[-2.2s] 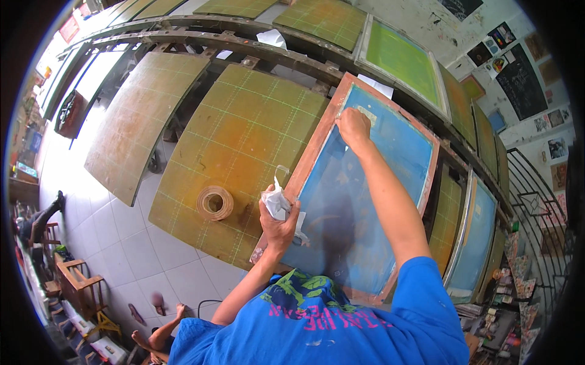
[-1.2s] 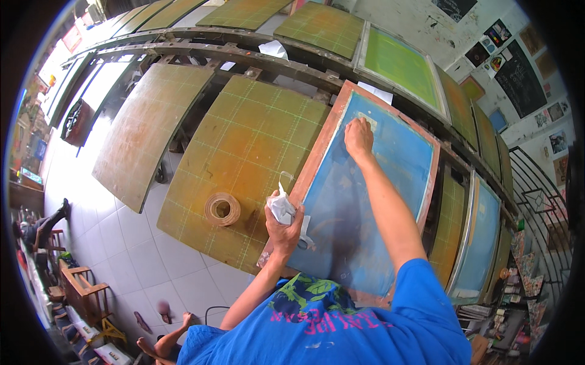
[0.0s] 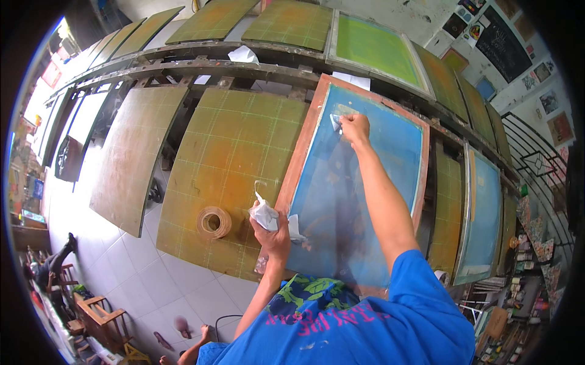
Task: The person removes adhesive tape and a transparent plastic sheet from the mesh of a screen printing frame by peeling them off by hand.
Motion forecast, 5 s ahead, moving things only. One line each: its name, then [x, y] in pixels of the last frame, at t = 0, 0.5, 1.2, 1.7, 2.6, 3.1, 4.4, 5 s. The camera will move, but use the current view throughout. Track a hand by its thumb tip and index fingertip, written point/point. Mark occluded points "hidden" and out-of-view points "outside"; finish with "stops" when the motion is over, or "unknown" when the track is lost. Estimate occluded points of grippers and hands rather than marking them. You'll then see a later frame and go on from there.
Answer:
crumpled wad of white paper and tape: [264, 215] [265, 213] [265, 213] [265, 213] [264, 214] [264, 214] [335, 231] [285, 272]
long strip of clear tape: [336, 122] [361, 127] [392, 139] [417, 152] [432, 165] [448, 175] [352, 263] [328, 262]
left hand: [281, 213]/[258, 202] [281, 210]/[259, 201] [281, 210]/[259, 200] [281, 211]/[260, 201] [280, 210]/[258, 201] [281, 210]/[258, 201] [346, 298]/[319, 212] [298, 291]/[295, 246]
right hand: [341, 117]/[342, 122] [367, 117]/[363, 120] [414, 136]/[408, 137] [446, 157]/[442, 156] [465, 172]/[462, 172] [486, 186]/[483, 185] [380, 284]/[374, 275] [350, 257]/[351, 251]

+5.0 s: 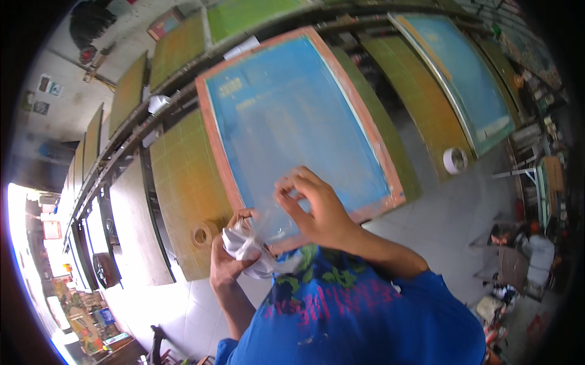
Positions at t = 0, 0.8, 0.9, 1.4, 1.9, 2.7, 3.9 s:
crumpled wad of white paper and tape: [241, 244] [244, 223] [247, 229] [267, 261] [255, 259] [238, 242] [252, 238]
left hand: [257, 255]/[245, 217] [232, 219]/[235, 197] [234, 223]/[243, 208] [242, 246]/[259, 234] [272, 249]/[226, 235] [232, 232]/[221, 226] [249, 227]/[235, 225]
right hand: [279, 199]/[278, 192] [264, 258]/[256, 241] [267, 257]/[259, 246] [263, 247]/[255, 232] [263, 254]/[260, 211] [343, 220]/[343, 215] [342, 218]/[344, 215]

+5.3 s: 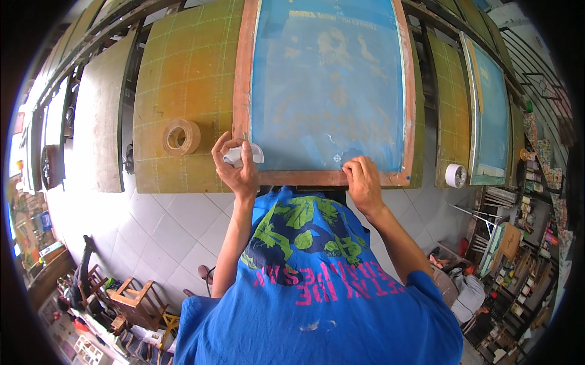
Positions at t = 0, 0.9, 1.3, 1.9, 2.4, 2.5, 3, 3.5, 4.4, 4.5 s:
crumpled wad of white paper and tape: [243, 155] [242, 155] [243, 155] [242, 155] [238, 154] [237, 152] [260, 176] [245, 166] [265, 155] [254, 155]
small taped patch of white paper: [351, 156] [349, 151] [351, 150] [368, 140] [438, 143] [424, 135] [277, 185] hidden hidden hidden
thin white scrap of tape: hidden hidden hidden [337, 143] [337, 143] [337, 143] [334, 140] [332, 138] [285, 136] [261, 136]
left hand: [246, 141]/[227, 134] [244, 142]/[226, 134] [246, 140]/[226, 132] [245, 141]/[228, 133] [241, 140]/[227, 132] [239, 138]/[226, 129] [273, 167]/[272, 164] [244, 161]/[227, 119] [275, 142]/[274, 141] [248, 135]/[257, 134]
right hand: [345, 169]/[347, 166] [360, 147]/[362, 147] [362, 143]/[364, 143] [384, 133]/[381, 136] [449, 144]/[441, 141] [434, 135]/[428, 132] [323, 153]/[319, 149] [338, 139]/[342, 135] [316, 138]/[309, 132] [328, 151]/[329, 146]

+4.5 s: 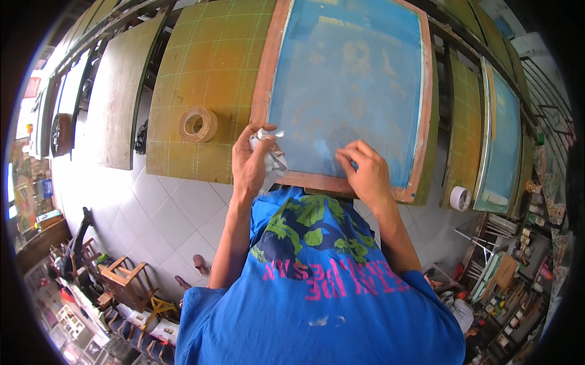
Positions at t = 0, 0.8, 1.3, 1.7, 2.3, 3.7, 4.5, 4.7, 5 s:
crumpled wad of white paper and tape: [269, 151] [274, 164] stops
left hand: [266, 132]/[275, 132] [259, 138]/[273, 147] stops
right hand: [340, 158]/[342, 153] [309, 172]/[329, 177] [307, 170]/[326, 174] [306, 169]/[323, 173] [328, 143]/[330, 139] [303, 175]/[323, 177] [302, 176]/[319, 172] [301, 176]/[318, 171] [305, 170]/[318, 165]

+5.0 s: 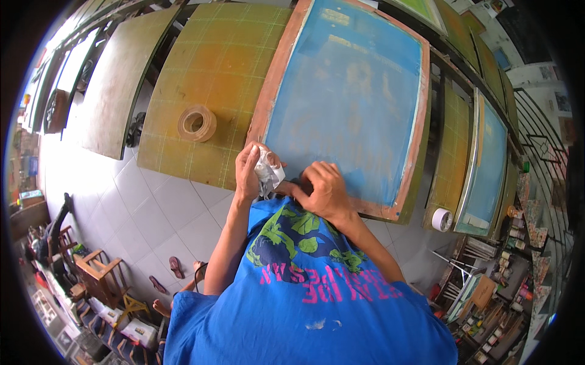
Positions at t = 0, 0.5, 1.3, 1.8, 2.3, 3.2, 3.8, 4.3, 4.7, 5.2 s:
crumpled wad of white paper and tape: [268, 171] [269, 171] [269, 171] [269, 172] [270, 171] [271, 171] [270, 172] [316, 193] [324, 194] [277, 174]
short piece of clear tape: hidden hidden hidden hidden [314, 160] [320, 176] [337, 216] [326, 207] hidden hidden
left hand: [254, 146]/[267, 155] [256, 146]/[268, 155] [258, 146]/[269, 155] [258, 146]/[269, 156] [259, 146]/[269, 155] [256, 146]/[268, 154] [255, 145]/[268, 153] [334, 201]/[331, 182] [334, 177]/[341, 155] [273, 140]/[272, 128]
right hand: [296, 182]/[309, 178] [323, 161]/[324, 160] [320, 161]/[325, 153] [320, 156]/[322, 158] [321, 164]/[321, 162] [324, 182]/[327, 182] [343, 215]/[347, 215] [358, 208]/[330, 194] [391, 200]/[393, 191] [382, 207]/[388, 210]

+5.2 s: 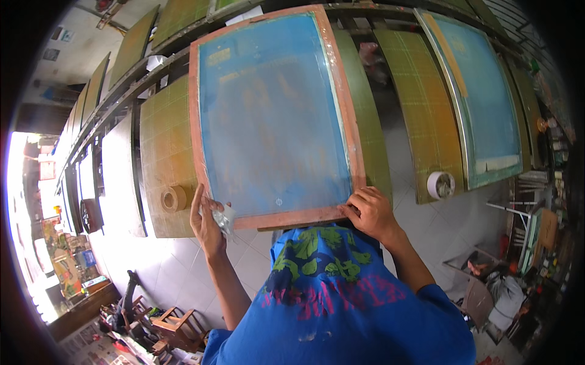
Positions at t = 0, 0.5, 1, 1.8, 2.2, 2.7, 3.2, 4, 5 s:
left hand: [202, 198]/[206, 186] [228, 200]/[228, 209] [218, 206]/[223, 213] [221, 220]/[225, 224] stops
right hand: [340, 207]/[352, 206] [335, 117]/[349, 115] [312, 29]/[323, 28] [312, 26]/[319, 25] [312, 27]/[320, 25] [313, 26]/[320, 25] [312, 26]/[319, 24] [310, 14]/[311, 8] [309, 15]/[310, 11]

